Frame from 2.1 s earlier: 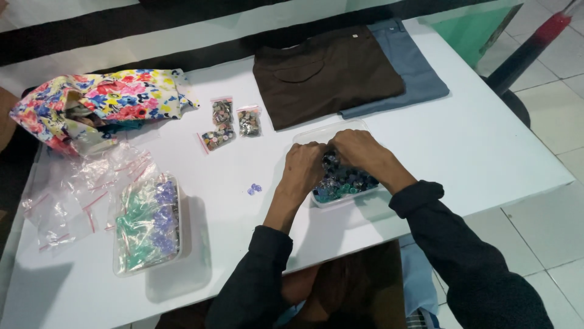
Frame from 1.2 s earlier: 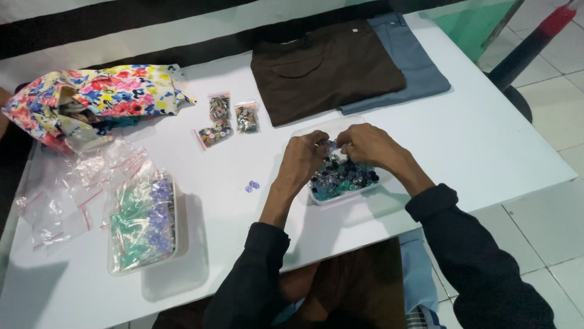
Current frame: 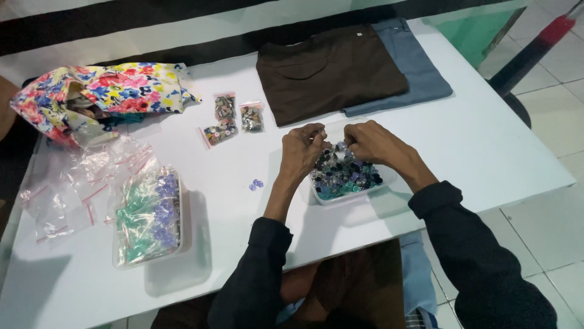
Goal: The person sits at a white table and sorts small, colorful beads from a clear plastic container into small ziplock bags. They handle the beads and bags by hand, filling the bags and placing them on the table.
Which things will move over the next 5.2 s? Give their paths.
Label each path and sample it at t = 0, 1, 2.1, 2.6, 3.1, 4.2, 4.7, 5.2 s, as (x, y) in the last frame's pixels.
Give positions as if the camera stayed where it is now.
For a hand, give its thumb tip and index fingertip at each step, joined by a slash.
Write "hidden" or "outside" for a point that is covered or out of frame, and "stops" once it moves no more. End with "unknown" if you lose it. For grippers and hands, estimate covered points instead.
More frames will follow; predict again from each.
small purple bead: hidden hidden (335, 134) (329, 136) (334, 141) (324, 133) stops
left hand: (323, 135)/(326, 129) (329, 138)/(329, 130) (334, 141)/(334, 131) (331, 144)/(331, 132) (333, 146)/(337, 139) (328, 137)/(325, 127) stops
right hand: (353, 146)/(349, 142) (350, 140)/(346, 135) (337, 133)/(335, 134) (341, 140)/(332, 136) (337, 149)/(330, 142) (342, 146)/(340, 145) (331, 148)/(333, 144) (335, 145)/(334, 147)

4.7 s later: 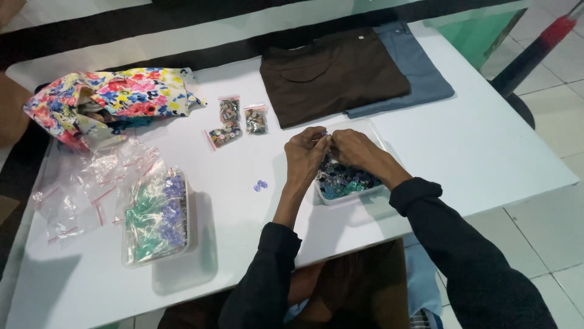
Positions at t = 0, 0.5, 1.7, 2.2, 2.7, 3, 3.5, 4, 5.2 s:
small purple bead: (326, 135) (325, 135) (330, 129) (321, 126) (259, 188) (270, 188) stops
small purple bead: hidden hidden (338, 130) (327, 129) (268, 183) (273, 187) (280, 192) stops
left hand: (328, 139)/(326, 129) (329, 138)/(325, 130) (334, 130)/(328, 123) (327, 127)/(320, 119) (261, 194)/(255, 185) (271, 197)/(270, 187) (272, 203)/(265, 187) (274, 203)/(262, 186) (268, 200)/(254, 180)
right hand: (334, 151)/(337, 147) (338, 148)/(337, 150) (340, 128)/(338, 129) (328, 128)/(327, 130) (272, 186)/(273, 184) (276, 193)/(273, 187) (281, 196)/(279, 177) stops

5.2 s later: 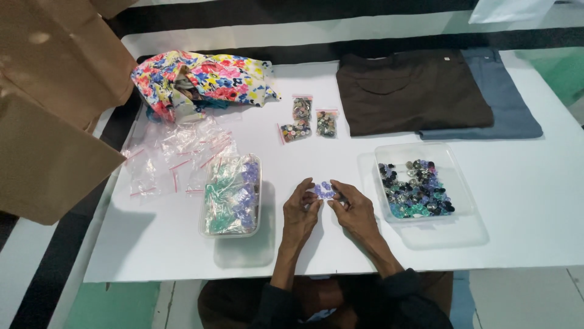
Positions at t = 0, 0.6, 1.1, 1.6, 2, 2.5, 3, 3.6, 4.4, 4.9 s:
left hand: (320, 201)/(310, 179) (322, 197)/(314, 182) (396, 186)/(403, 186) (387, 174)/(391, 177) (386, 168)/(391, 170) (387, 171)/(389, 171) (391, 170)/(394, 164) (405, 161)/(403, 153) (324, 208)/(321, 201) (320, 212)/(316, 198)
right hand: (331, 200)/(333, 180) (337, 196)/(336, 184) (433, 182)/(424, 179) (429, 171)/(423, 164) (429, 166)/(419, 164) (408, 174)/(406, 165) (405, 174)/(403, 166) (405, 162)/(401, 154) (329, 206)/(328, 194) (328, 209)/(330, 194)

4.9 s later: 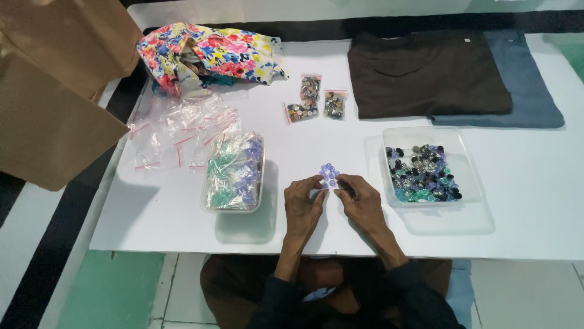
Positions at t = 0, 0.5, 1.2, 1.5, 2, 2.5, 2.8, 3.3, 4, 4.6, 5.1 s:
small clear ziplock bag with red seal: hidden hidden hidden hidden hidden (191, 131) (191, 127) (199, 90) (291, 125) (306, 141) (308, 140)
left hand: (327, 192)/(323, 177) (327, 189)/(324, 176) (313, 199)/(311, 190) (236, 201)/(228, 194) (198, 149)/(183, 138) (188, 134)/(192, 132) (186, 128)/(183, 126) (196, 97)/(194, 95) (299, 128)/(296, 131) (324, 149)/(324, 145) (323, 153)/(323, 151)
right hand: (335, 190)/(338, 175) (335, 187)/(336, 177) (328, 184)/(331, 173) (280, 152)/(277, 133) (202, 125)/(202, 122) (205, 130)/(200, 124) (193, 111)/(189, 115) (207, 68)/(208, 70) (296, 138)/(295, 126) (332, 157)/(327, 151) (329, 163)/(330, 148)

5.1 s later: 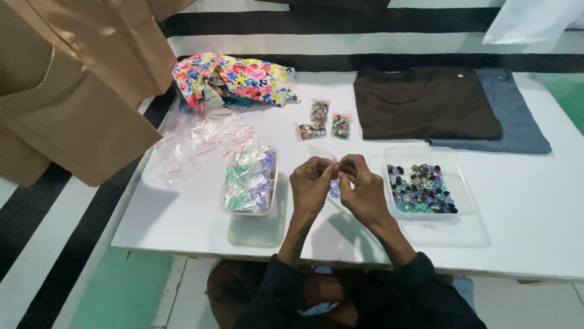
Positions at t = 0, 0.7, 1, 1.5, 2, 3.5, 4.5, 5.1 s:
small clear ziplock bag with red seal: (323, 155) (334, 158) (339, 160) (340, 173) (337, 168) (347, 203) (319, 195) (321, 197)
left hand: (336, 167)/(336, 165) (339, 175)/(340, 170) (331, 174)/(333, 171) (341, 187)/(345, 175) (333, 177)/(336, 173) (343, 198)/(337, 199) (315, 191)/(315, 188) (311, 190)/(313, 189)
right hand: (341, 176)/(342, 163) (342, 179)/(347, 165) (339, 177)/(346, 162) (344, 183)/(346, 156) (347, 185)/(338, 178) (353, 196)/(350, 194) (339, 193)/(340, 179) (340, 190)/(339, 184)

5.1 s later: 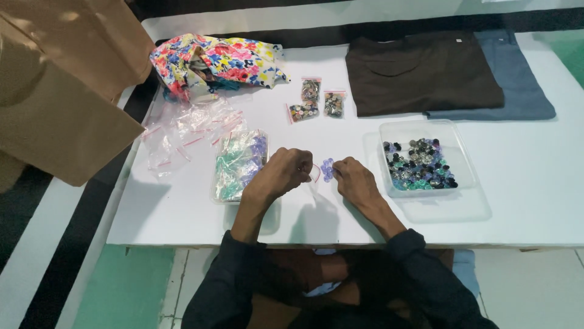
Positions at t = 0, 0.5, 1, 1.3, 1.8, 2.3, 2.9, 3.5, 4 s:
small clear ziplock bag with red seal: (314, 183) (313, 183) (319, 181) (319, 183) (322, 183) (315, 181) (302, 179) (310, 179) (307, 180)
small bunch of purple beads: (333, 169) (327, 164) (322, 168) (320, 172) (317, 180) (315, 189) (298, 189) (309, 189) (302, 189)
left hand: (303, 176)/(306, 175) (307, 178)/(307, 175) (314, 179)/(311, 179) (312, 176)/(309, 178) (316, 179)/(314, 179) (307, 175)/(307, 174) stops
right hand: (335, 173)/(334, 167) (327, 167)/(329, 161) (325, 173)/(321, 168) (328, 177)/(322, 171) (334, 182)/(334, 187) (324, 171)/(320, 160) (338, 171)/(330, 168) (316, 168)/(313, 158) (322, 165)/(316, 156)

